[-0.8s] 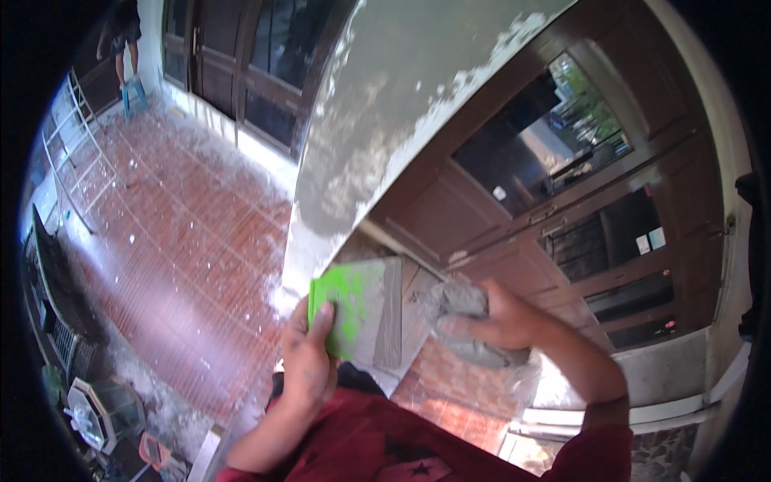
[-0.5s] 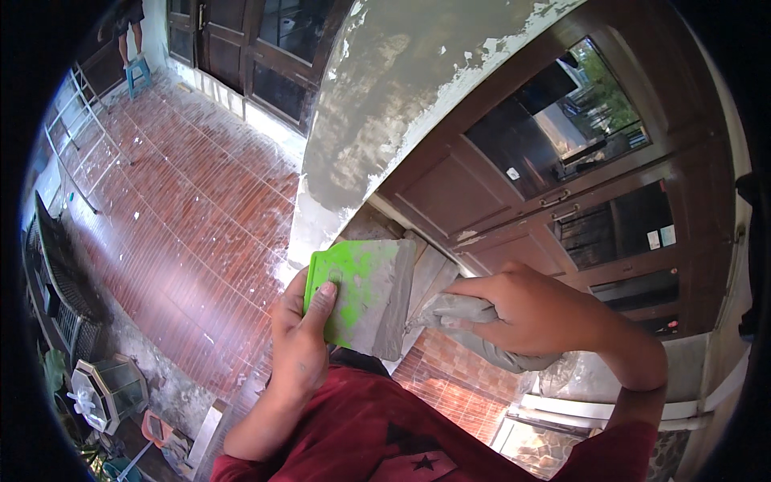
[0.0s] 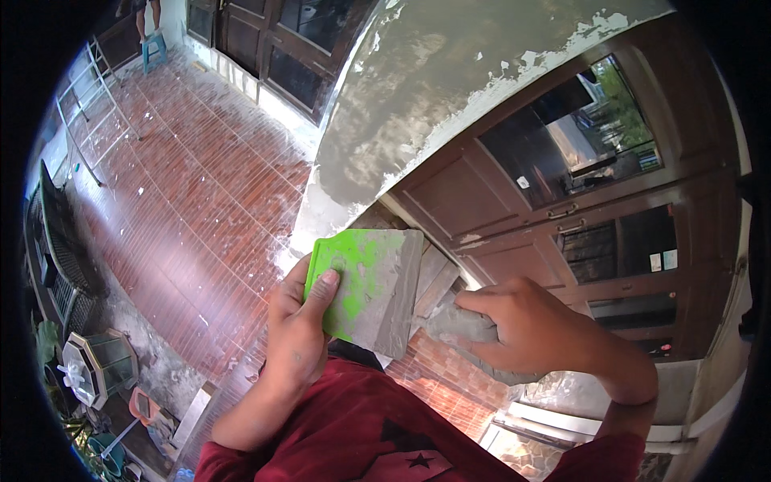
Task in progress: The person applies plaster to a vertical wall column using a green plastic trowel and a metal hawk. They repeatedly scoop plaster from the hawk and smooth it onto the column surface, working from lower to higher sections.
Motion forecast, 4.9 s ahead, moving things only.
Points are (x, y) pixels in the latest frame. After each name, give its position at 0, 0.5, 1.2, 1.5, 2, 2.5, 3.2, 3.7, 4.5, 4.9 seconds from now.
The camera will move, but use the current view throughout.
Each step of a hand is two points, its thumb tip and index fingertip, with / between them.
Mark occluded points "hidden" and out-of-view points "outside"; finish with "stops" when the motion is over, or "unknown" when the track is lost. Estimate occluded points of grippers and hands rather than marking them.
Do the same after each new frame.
green plastic trowel: (365, 288) (367, 295) (339, 299) (352, 306) (368, 296) (373, 296) (364, 298) (366, 310) (353, 319) (344, 314)
plastic bag of gray plaster: (477, 337) (471, 345) (458, 405) (457, 393) (465, 352) (466, 349) (462, 360) (466, 351) (472, 304) (499, 282)
left hand: (335, 271)/(345, 250) (336, 276)/(348, 257) (306, 282)/(320, 264) (319, 286)/(332, 268) (338, 274)/(347, 250) (347, 272)/(357, 251) (335, 276)/(345, 251) (333, 285)/(343, 259) (321, 300)/(329, 265) (303, 292)/(314, 263)
right hand: (460, 347)/(466, 320) (459, 348)/(451, 319) (442, 461)/(438, 385) (444, 419)/(436, 359) (454, 392)/(442, 328) (468, 368)/(458, 322) (474, 378)/(458, 339) (473, 369)/(467, 334) (477, 323)/(478, 290) (483, 276)/(488, 251)

